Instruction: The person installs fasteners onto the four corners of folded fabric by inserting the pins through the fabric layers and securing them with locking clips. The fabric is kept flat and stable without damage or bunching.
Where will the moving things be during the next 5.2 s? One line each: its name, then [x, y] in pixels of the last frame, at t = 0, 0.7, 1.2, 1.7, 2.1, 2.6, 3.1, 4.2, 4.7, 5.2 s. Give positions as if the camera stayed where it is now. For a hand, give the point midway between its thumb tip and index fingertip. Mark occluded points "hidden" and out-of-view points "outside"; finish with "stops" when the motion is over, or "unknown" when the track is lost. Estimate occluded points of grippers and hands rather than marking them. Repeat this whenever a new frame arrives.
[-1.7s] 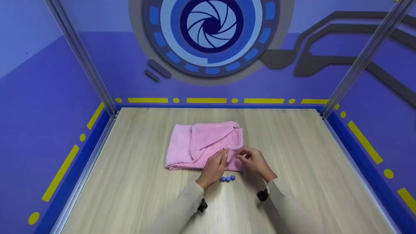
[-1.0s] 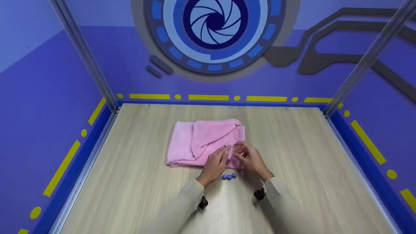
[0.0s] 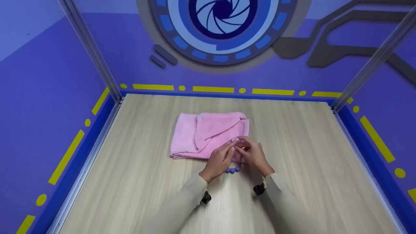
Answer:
blue locking clip: [237, 170] [237, 170] [237, 170] [237, 170] [234, 163] [231, 155] [228, 147] [229, 145] stops
left hand: [238, 146] [238, 150] [235, 161] [241, 170] [240, 171] [243, 167] [236, 147] [233, 147] stops

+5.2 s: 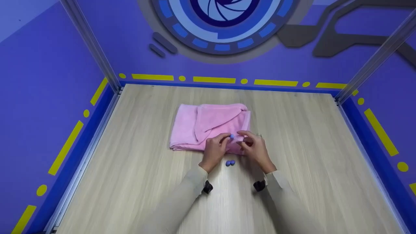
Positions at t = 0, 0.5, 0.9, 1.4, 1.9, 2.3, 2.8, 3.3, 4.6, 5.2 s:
left hand: [233, 138] [235, 139] [234, 141] [234, 144] [235, 151] [233, 148] [223, 129] [213, 118] [204, 121] [202, 121]
right hand: [241, 140] [239, 141] [239, 141] [240, 142] [240, 142] [240, 141] [246, 138] [250, 140] [253, 142] [256, 140]

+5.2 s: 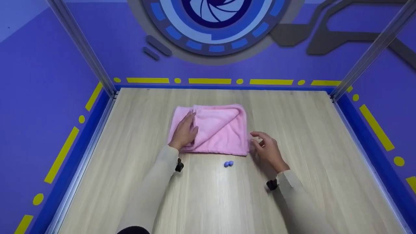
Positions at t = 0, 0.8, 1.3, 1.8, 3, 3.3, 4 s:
left hand: [199, 122] [197, 134] [194, 137] [196, 138] [245, 160] [244, 164] [243, 158]
right hand: [254, 139] [260, 138] [259, 141] [260, 141] [267, 140] stops

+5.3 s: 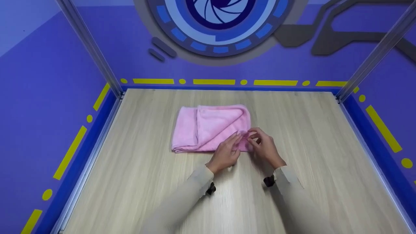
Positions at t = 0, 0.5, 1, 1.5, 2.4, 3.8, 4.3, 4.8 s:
blue locking clip: [234, 163] [234, 163] [234, 163] [234, 163] [234, 163] [234, 162] [232, 143] [232, 136]
left hand: [242, 144] [242, 144] [242, 144] [244, 145] [239, 152] [239, 164] [237, 145] [236, 137]

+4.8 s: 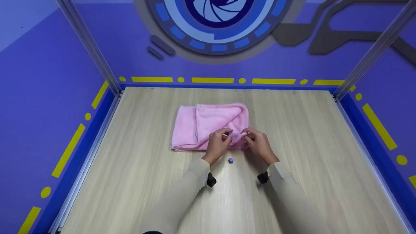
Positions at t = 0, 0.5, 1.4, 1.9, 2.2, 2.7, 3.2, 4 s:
left hand: [234, 135] [235, 136] [237, 137] [237, 136] [238, 137] [239, 138] [239, 144] [237, 134]

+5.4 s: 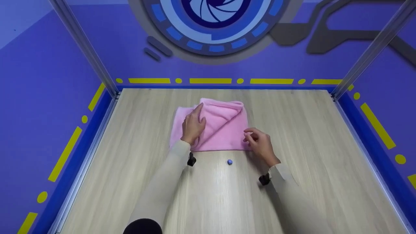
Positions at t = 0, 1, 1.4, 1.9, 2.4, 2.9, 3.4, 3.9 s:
small clear fastener pin: hidden hidden hidden [256, 132] [256, 132] [257, 133] [257, 133] [268, 131]
left hand: [206, 113] [200, 118] [201, 119] [200, 123] [199, 127] [198, 130] [203, 130] [221, 135]
right hand: [246, 136] [248, 136] [252, 133] [259, 134] [257, 135] [256, 137] [259, 136] [271, 135]

